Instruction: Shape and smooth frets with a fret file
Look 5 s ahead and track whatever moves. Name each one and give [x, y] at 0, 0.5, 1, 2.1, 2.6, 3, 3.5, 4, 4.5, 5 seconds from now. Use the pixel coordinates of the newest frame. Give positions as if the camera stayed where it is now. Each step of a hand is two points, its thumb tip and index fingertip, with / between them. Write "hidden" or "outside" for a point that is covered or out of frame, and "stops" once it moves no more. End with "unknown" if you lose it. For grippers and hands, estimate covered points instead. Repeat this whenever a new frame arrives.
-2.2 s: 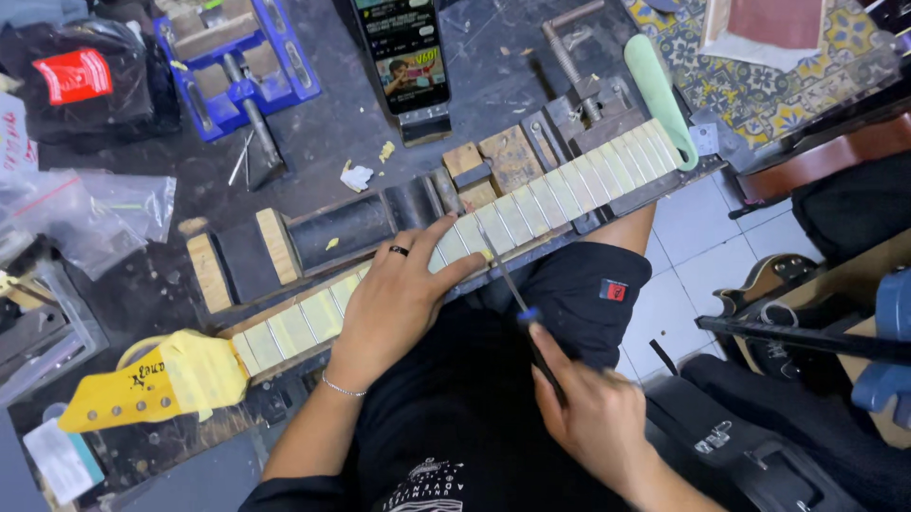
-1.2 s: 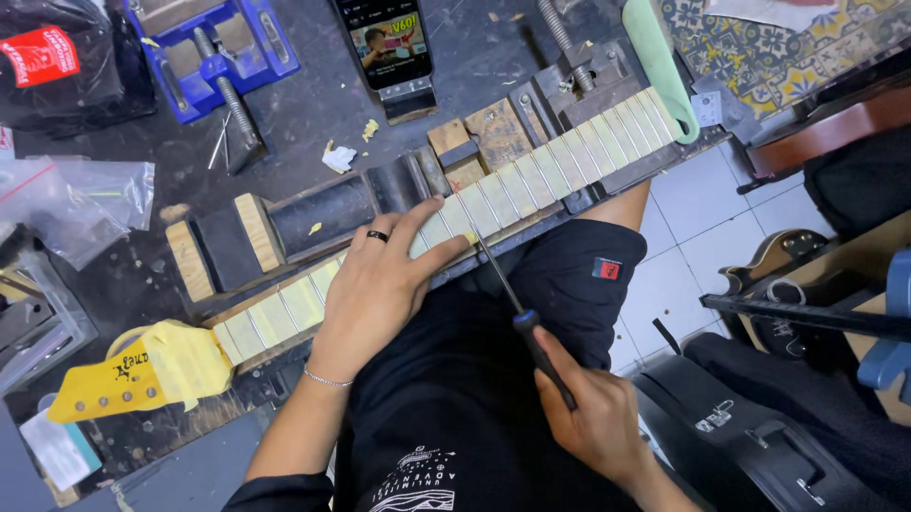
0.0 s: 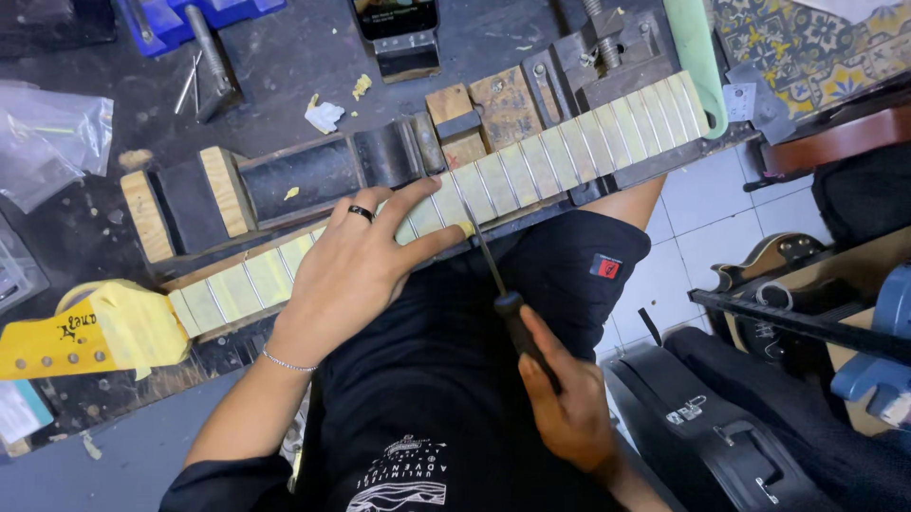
fret file with black and blue handle: [505, 299] [504, 296] [512, 307] [513, 284] [509, 284] [502, 269] [503, 269] [501, 265] [503, 267] [506, 273]
right hand: [527, 361]/[524, 309] [525, 360]/[523, 309] [533, 370]/[533, 318] [544, 347]/[535, 294] [542, 344]/[531, 290] [530, 337]/[523, 283] [531, 336]/[524, 281] [531, 328]/[523, 276] [536, 330]/[527, 278] [539, 338]/[528, 282]

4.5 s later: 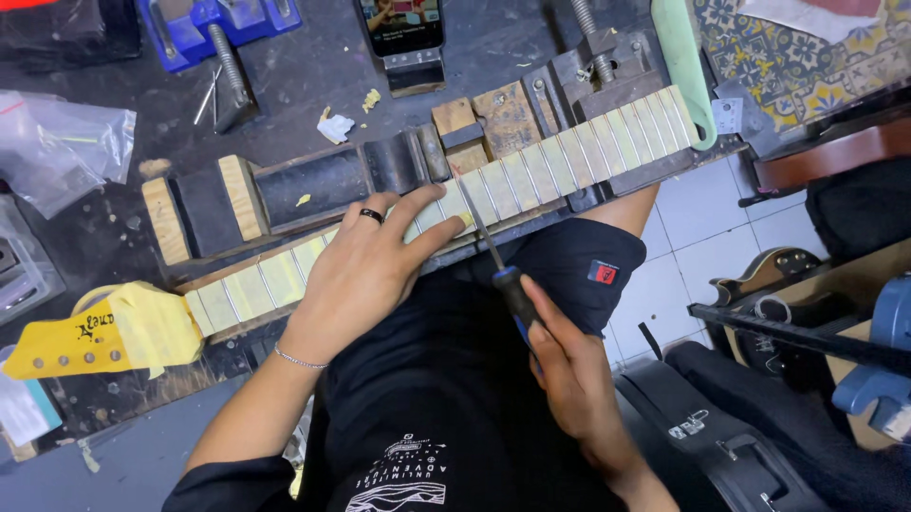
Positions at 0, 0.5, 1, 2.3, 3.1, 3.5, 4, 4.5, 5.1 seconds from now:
fret file with black and blue handle: [504, 273] [506, 278] [513, 295] [511, 293] [498, 269] [515, 314] [517, 312] [518, 316] [496, 275]
left hand: [418, 243]/[454, 221] [421, 242]/[453, 217] [417, 243]/[450, 213] [412, 249]/[449, 209] [415, 254]/[438, 198] [423, 248]/[456, 225] [423, 249]/[456, 226] [419, 246]/[451, 223] [414, 250]/[444, 216]
right hand: [536, 334]/[527, 284] [539, 340]/[527, 288] [543, 355]/[533, 301] [545, 349]/[534, 297] [543, 323]/[524, 277] [548, 369]/[538, 319] [550, 367]/[539, 318] [556, 358]/[535, 314] [540, 325]/[520, 281]

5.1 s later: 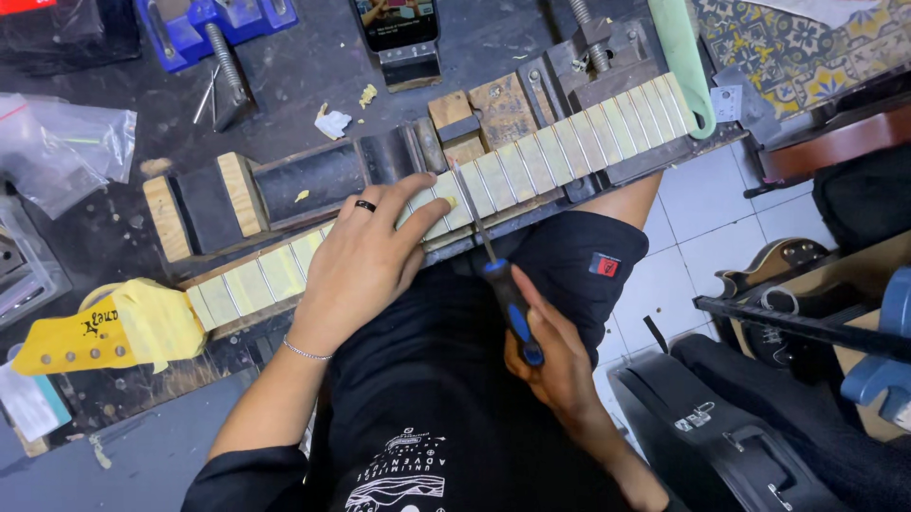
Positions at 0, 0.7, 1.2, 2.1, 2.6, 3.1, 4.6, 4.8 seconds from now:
fret file with black and blue handle: [494, 266] [504, 272] [505, 278] [510, 307] [495, 274] [504, 296] [476, 248] [494, 287]
left hand: [411, 242]/[439, 206] [423, 235]/[456, 223] [415, 239]/[447, 216] [410, 240]/[445, 221] [416, 241]/[442, 214] [412, 244]/[440, 211] [411, 243]/[438, 196] [412, 246]/[438, 195]
right hand: [538, 315]/[518, 271] [542, 325]/[527, 280] [551, 322]/[524, 282] [531, 365]/[529, 312] [517, 343]/[518, 290] [521, 360]/[526, 305] [495, 315]/[505, 256] [509, 349]/[519, 292]

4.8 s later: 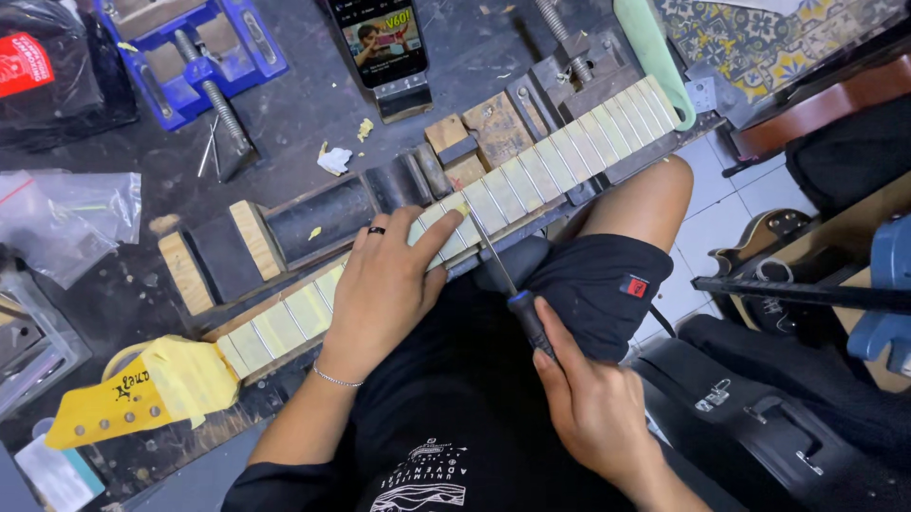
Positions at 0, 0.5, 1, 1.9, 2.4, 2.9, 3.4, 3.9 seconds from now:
fret file with black and blue handle: [517, 296] [490, 249] [502, 265] [505, 275] [507, 283] [509, 286] [509, 289] [528, 317]
left hand: [432, 267]/[453, 215] [432, 271]/[452, 215] [430, 266]/[452, 214] [428, 228]/[408, 139] [358, 13]/outside [363, 77]/[350, 5] [361, 100]/[347, 49] [446, 276]/[467, 245]
right hand: [541, 354]/[542, 297] [518, 314]/[514, 258] [535, 329]/[532, 271] [538, 333]/[532, 281] [537, 338]/[532, 286] [538, 341]/[533, 289] [538, 341]/[533, 290] [553, 376]/[543, 326]

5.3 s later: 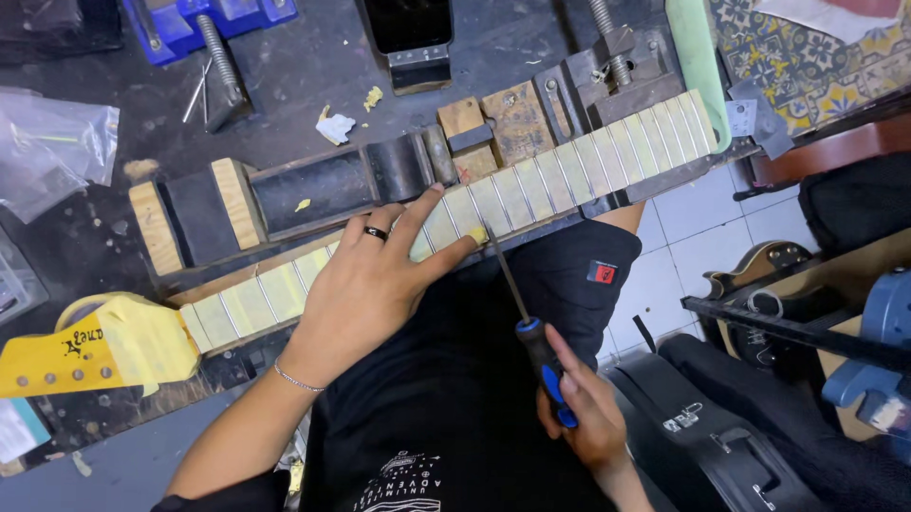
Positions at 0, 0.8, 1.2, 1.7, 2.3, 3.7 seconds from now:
fret file with black and blue handle: [528, 326] [524, 294] [529, 322] [528, 326] [515, 297] [500, 328]
left hand: [409, 261]/[468, 238] [414, 258]/[467, 232] [418, 264]/[461, 230] [403, 263]/[469, 249] [425, 265]/[463, 240] [393, 275]/[450, 255]
right hand: [565, 376]/[550, 323] [560, 338]/[546, 285] [563, 374]/[550, 322] [556, 380]/[549, 329] [542, 358]/[535, 307] [518, 390]/[517, 335]

